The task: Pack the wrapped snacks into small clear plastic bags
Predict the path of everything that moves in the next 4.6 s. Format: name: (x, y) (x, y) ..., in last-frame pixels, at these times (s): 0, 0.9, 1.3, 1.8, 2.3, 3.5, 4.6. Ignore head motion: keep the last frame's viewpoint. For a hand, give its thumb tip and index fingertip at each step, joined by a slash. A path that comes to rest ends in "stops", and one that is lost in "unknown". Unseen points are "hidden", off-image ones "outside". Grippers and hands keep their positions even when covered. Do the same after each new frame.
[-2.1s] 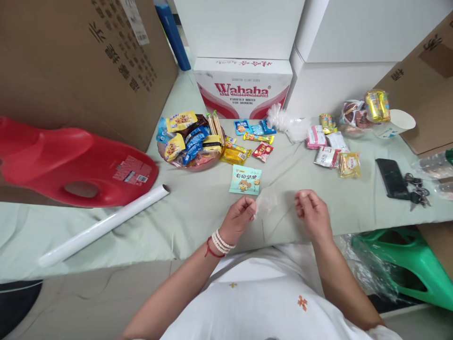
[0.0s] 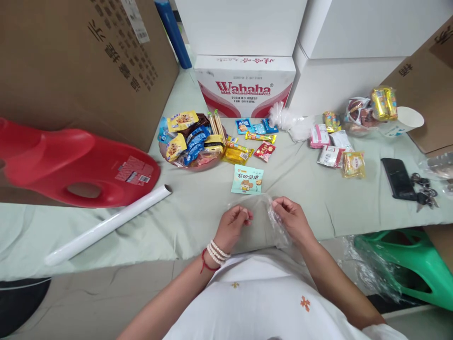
clear plastic wrap: (263, 212) (260, 216) (250, 220) (248, 214) (257, 217) (258, 221) (256, 226)
left hand: (252, 208)/(251, 217) (251, 210)/(242, 215) (238, 208)/(233, 213) (229, 209)/(225, 215) (248, 202)/(250, 202) (269, 185)/(262, 189) (256, 199)/(262, 198)
right hand: (271, 202)/(273, 209) (284, 192)/(276, 197) (279, 190)/(280, 196) (267, 187)/(267, 188) (271, 186)/(271, 188) (272, 205)/(262, 204) (266, 194)/(264, 199)

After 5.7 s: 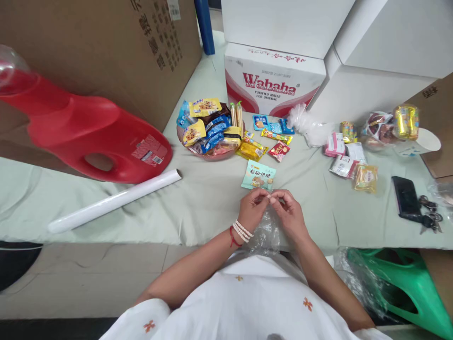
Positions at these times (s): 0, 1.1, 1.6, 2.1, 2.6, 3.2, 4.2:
clear plastic wrap: (268, 230) (284, 193) (289, 199) (289, 194) (280, 201) (276, 203) (301, 204)
left hand: (272, 196)/(270, 199) (250, 167)/(243, 167) (281, 187)/(275, 196) (266, 183)/(258, 195) (263, 201)/(250, 194) (253, 205)/(241, 192) (262, 225)/(273, 208)
right hand: (271, 199)/(270, 198) (320, 176)/(321, 176) (310, 205)/(306, 203) (331, 171)/(335, 166) (310, 209)/(301, 213) (300, 222)/(288, 218) (354, 219)/(340, 211)

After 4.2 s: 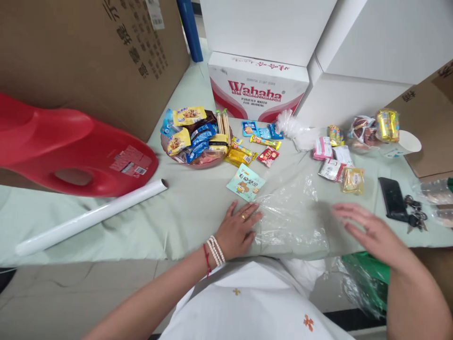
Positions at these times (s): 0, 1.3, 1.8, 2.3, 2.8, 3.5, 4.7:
clear plastic wrap: (290, 210) (285, 222) (285, 217) (286, 217) (282, 222) (274, 212) (272, 207)
yellow snack packet: (239, 157) (298, 174) (275, 208) (282, 208) (280, 209) (273, 210) (267, 207)
left hand: (251, 233)/(262, 216) (255, 232)/(257, 204) (257, 230)/(257, 203) (240, 247)/(264, 231) (239, 245)/(256, 229) (238, 222)/(243, 225) (242, 195)/(240, 193)
right hand: (341, 224)/(328, 216) (298, 176)/(298, 172) (283, 215)/(275, 203) (310, 249)/(305, 235) (291, 217)/(286, 202) (301, 251)/(296, 236) (277, 200)/(265, 199)

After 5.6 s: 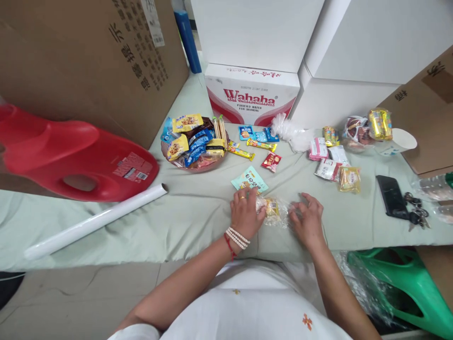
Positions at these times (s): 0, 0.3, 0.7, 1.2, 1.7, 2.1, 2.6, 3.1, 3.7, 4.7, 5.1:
clear plastic wrap: (273, 210) (268, 206) (282, 203) (327, 186) (314, 192) stops
yellow snack packet: (270, 209) (266, 204) (282, 203) (327, 186) (314, 192) stops
clear plastic wrap: hidden hidden hidden hidden (302, 138) (299, 143) (298, 145) (269, 201) (259, 212) (274, 201) (256, 197)
left hand: (261, 206)/(258, 191) (262, 207)/(257, 200) (276, 219)/(279, 202) (227, 209)/(226, 202) (200, 230)/(202, 227) (198, 232)/(203, 231) (201, 231)/(204, 232) (257, 226)/(247, 202) (256, 199)/(253, 201) (263, 219)/(258, 228) (249, 214)/(250, 219)
right hand: (292, 209)/(292, 207) (277, 208)/(271, 207) (281, 211)/(274, 199) (338, 189)/(338, 193) (302, 146)/(302, 143) (304, 143)/(304, 152) (306, 143)/(305, 146) (274, 211)/(275, 208) (276, 212)/(273, 208) (279, 201)/(281, 191) (287, 196)/(275, 202)

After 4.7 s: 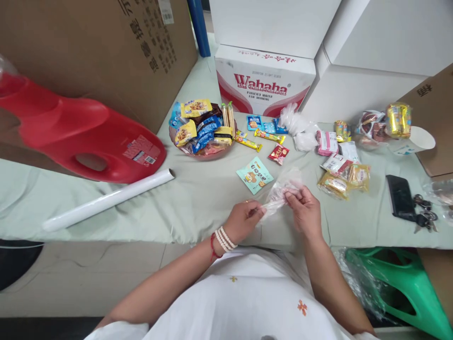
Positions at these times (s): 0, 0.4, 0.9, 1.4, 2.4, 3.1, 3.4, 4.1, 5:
clear plastic wrap: (281, 193) (262, 188) (255, 205) (256, 206) (268, 209) (276, 209) (282, 205) (271, 205) (276, 200)
yellow snack bars: (258, 140) (258, 140) (258, 140) (258, 140) (258, 140) (258, 140) (258, 140) (244, 139) (269, 125)
left hand: (268, 210)/(262, 219) (254, 204)/(255, 209) (234, 193)/(232, 201) (248, 210)/(244, 209) (224, 197)/(234, 192) (240, 205)/(250, 193) (247, 208)/(249, 191) (247, 210)/(250, 191) (250, 216)/(249, 189)
right hand: (285, 193)/(288, 184) (294, 189)/(281, 195) (277, 200)/(279, 202) (276, 199)/(278, 202) (298, 196)/(299, 202) (293, 205)/(292, 194) (310, 169)/(307, 167) (244, 147)/(248, 141) (269, 140)/(269, 133)

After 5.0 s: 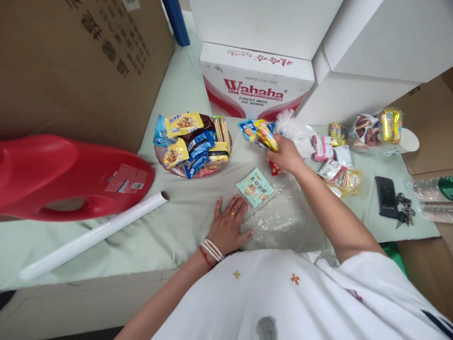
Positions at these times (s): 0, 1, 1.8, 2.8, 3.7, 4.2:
clear plastic wrap: (277, 215) (275, 215) (271, 215) (272, 213) (260, 216) (273, 216)
yellow snack bars: (265, 136) (259, 216) (271, 215) (271, 215) (261, 218) (270, 216)
left hand: (253, 232)/(249, 204) (249, 239)/(244, 205) (237, 236)/(240, 237) (249, 230)/(254, 230) (240, 205)/(242, 188) (239, 220)/(233, 215)
right hand: (267, 154)/(266, 144) (265, 227)/(261, 203) (303, 248)/(296, 248) (274, 184)/(270, 169) (271, 220)/(259, 220) (278, 231)/(262, 228)

